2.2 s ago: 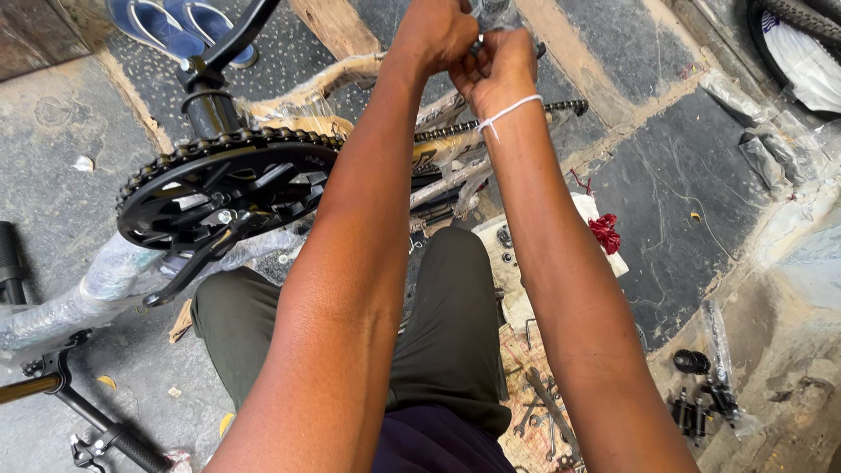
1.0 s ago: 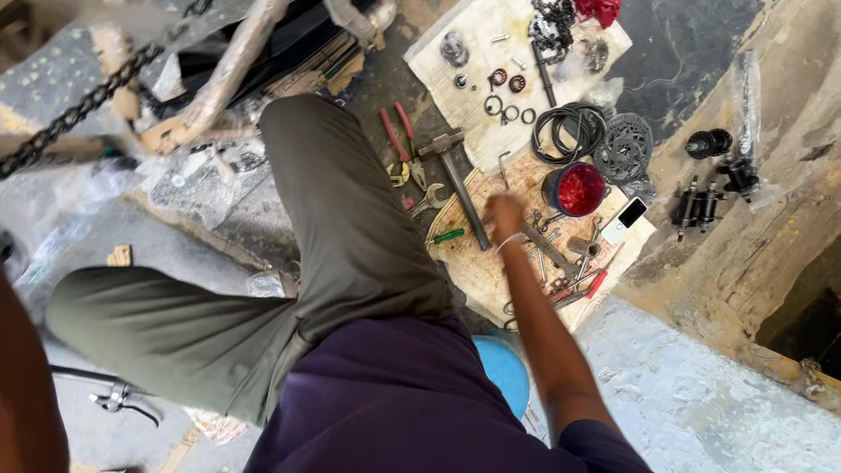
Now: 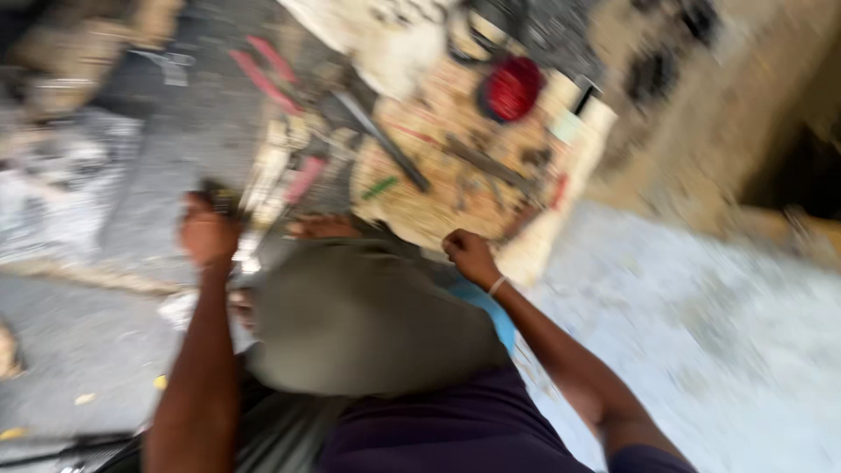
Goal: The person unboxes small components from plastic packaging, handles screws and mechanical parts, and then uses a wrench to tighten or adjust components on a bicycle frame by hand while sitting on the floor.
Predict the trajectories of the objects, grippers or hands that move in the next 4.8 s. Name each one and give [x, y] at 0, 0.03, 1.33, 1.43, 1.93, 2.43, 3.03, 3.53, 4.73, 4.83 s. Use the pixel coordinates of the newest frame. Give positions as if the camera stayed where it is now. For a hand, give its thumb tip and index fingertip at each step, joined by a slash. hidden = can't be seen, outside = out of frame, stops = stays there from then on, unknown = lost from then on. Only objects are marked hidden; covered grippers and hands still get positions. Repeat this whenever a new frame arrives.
long offset ring spanner: hidden hidden [481, 158] [504, 160] outside outside outside outside outside outside
small open-end wrench: [226, 204] [217, 198] [94, 195] [100, 186] [7, 23] outside hidden hidden hidden hidden
left hand: [236, 220]/[188, 189] [227, 222]/[176, 189] [91, 183]/[89, 174] [79, 160]/[72, 138] [1, 31]/[46, 40] outside unknown
right hand: [444, 244]/[444, 246] [447, 250]/[448, 252] [495, 171]/[482, 170] [520, 152]/[503, 143] outside outside outside outside outside outside

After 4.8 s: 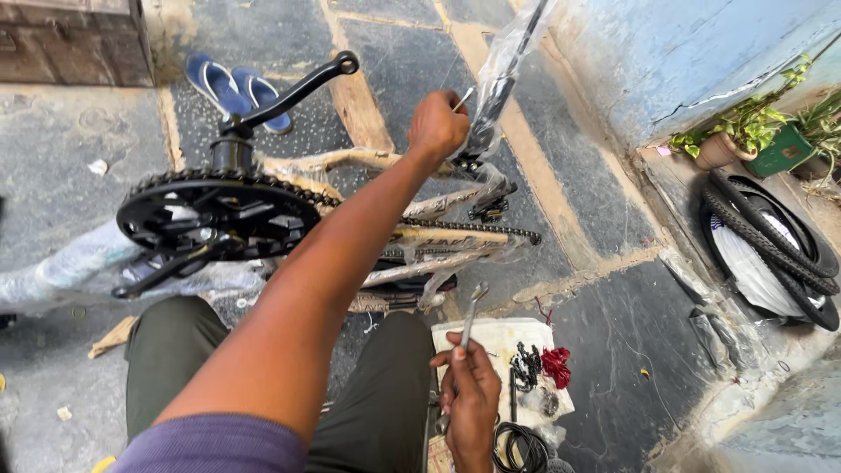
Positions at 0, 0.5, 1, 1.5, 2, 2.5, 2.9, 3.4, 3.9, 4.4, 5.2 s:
long offset ring spanner: [461, 352] [452, 358] [495, 207] [491, 102] [486, 108] [509, 153] [510, 273] [487, 307] [477, 351] [470, 353] [477, 346]
small open-end wrench: [461, 101] [463, 93] [464, 85] hidden hidden hidden [441, 165] [444, 164] [448, 162] [448, 168] hidden
left hand: [456, 120]/[457, 116] [442, 143]/[442, 152] [469, 92]/[468, 93] [424, 135]/[429, 135] [434, 147]/[435, 143] [430, 164]/[426, 159] [430, 164]/[443, 160] [433, 167]/[427, 161] [436, 158]/[440, 157] [439, 162]/[452, 157] [433, 157]/[434, 155]
right hand: [459, 349]/[448, 338] [450, 353]/[438, 345] [477, 194]/[484, 187] [492, 114]/[466, 88] [486, 120]/[465, 97] [497, 152]/[491, 143] [507, 279]/[495, 273] [484, 319]/[472, 307] [475, 353]/[458, 340] [468, 354]/[453, 341] [476, 356]/[460, 347]

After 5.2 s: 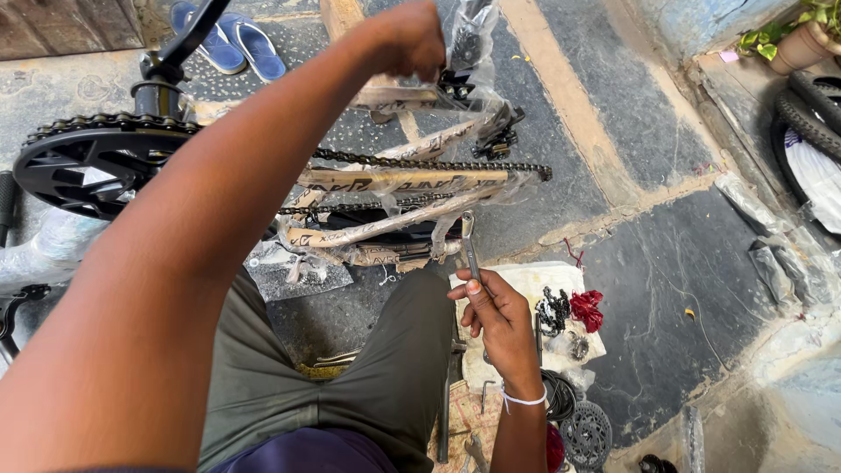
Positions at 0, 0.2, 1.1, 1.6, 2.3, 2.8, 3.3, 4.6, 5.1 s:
long offset ring spanner: [474, 273] [487, 291] [476, 293] [457, 279] [449, 286] [468, 283] [464, 290] [501, 188] [515, 94]
left hand: [425, 75]/[426, 72] [424, 75]/[420, 67] [419, 64]/[418, 67] [428, 84]/[439, 65] [450, 40]/[445, 54] [453, 54]/[456, 62] [441, 53]/[445, 53] [411, 60]/[436, 47] [417, 76]/[435, 48]
right hand: [473, 283]/[458, 275] [482, 289]/[470, 278] [473, 301]/[462, 289] [454, 285]/[443, 272] [446, 288]/[437, 283] [468, 289]/[460, 286] [458, 282]/[450, 282] [495, 147]/[492, 137] [522, 109]/[508, 78]

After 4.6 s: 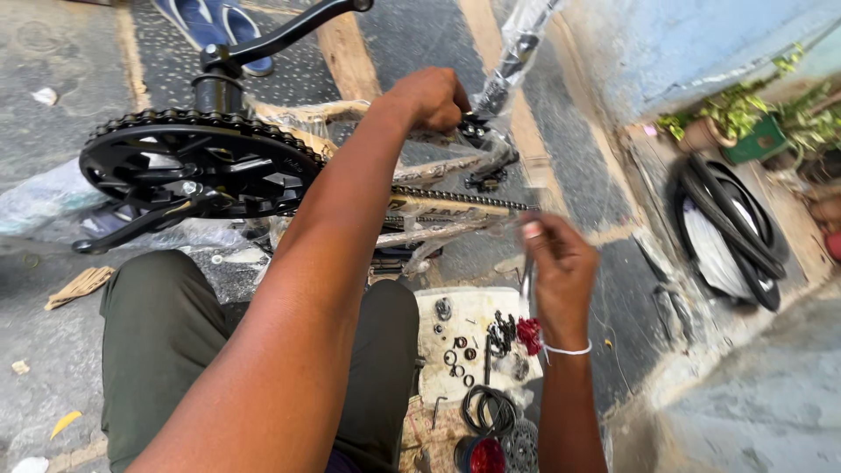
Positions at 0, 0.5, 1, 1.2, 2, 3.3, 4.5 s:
long offset ring spanner: [528, 269] [562, 190] [553, 123] [549, 132] [548, 127] [561, 145] [523, 167]
left hand: [443, 119]/[467, 109] [448, 137]/[467, 111] [445, 137]/[465, 113] [441, 141]/[462, 112] [443, 131]/[460, 115] [437, 138]/[458, 118] [440, 138]/[460, 118]
right hand: [527, 228]/[525, 218] [567, 205]/[558, 173] [531, 140]/[532, 135] [536, 155]/[521, 134] [501, 155]/[501, 149] [526, 168]/[510, 159] [506, 182]/[488, 168]

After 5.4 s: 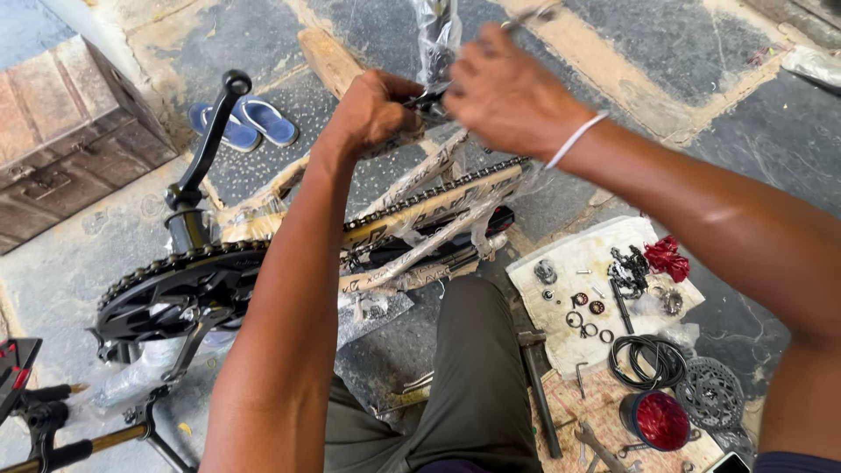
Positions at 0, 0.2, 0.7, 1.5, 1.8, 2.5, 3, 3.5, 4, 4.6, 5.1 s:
long offset ring spanner: [489, 55] [505, 74] [475, 61] [525, 92] [467, 66] [517, 93] [499, 120] [467, 68] [515, 65] [517, 76] [452, 59]
right hand: [475, 100]/[472, 94] [480, 108]/[467, 98] [458, 104]/[472, 94] [508, 120]/[493, 119] [455, 106]/[477, 95] [507, 114]/[484, 116] [501, 112]/[470, 110] [455, 106]/[470, 97] [486, 108]/[482, 105] [487, 105]/[486, 102] [447, 107]/[466, 96]

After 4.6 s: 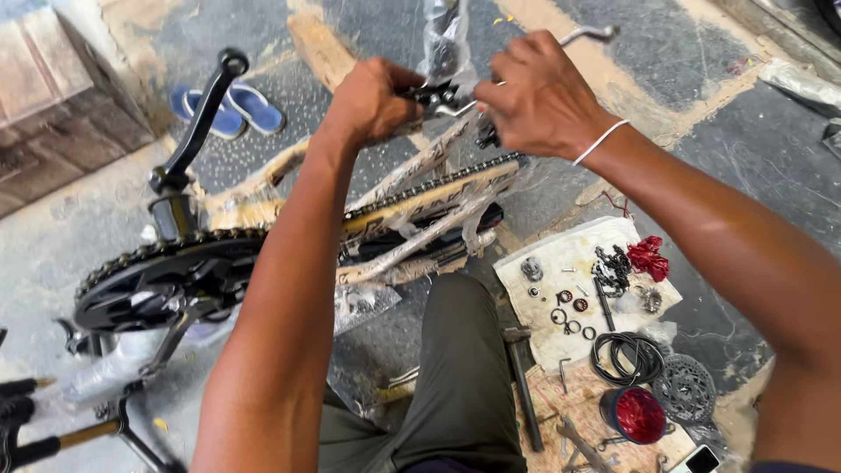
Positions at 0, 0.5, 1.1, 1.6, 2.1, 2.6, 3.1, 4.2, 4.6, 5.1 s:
long offset ring spanner: [526, 70] [463, 47] [508, 73] [503, 72] [498, 71] [436, 78] [522, 70] [500, 68] [541, 80] [517, 53]
left hand: [416, 106]/[423, 74] [411, 108]/[421, 86] [415, 105]/[414, 77] [416, 111]/[423, 82] [416, 106]/[422, 76] [418, 109]/[408, 107] [423, 108]/[426, 88] stops
right hand: [493, 98]/[492, 95] [454, 98]/[474, 87] [475, 99]/[486, 95] [470, 92]/[492, 73] [490, 108]/[514, 97] [441, 101]/[468, 90] [477, 97]/[513, 83] [483, 75]/[525, 65] [502, 112]/[536, 86] [475, 87]/[513, 59]

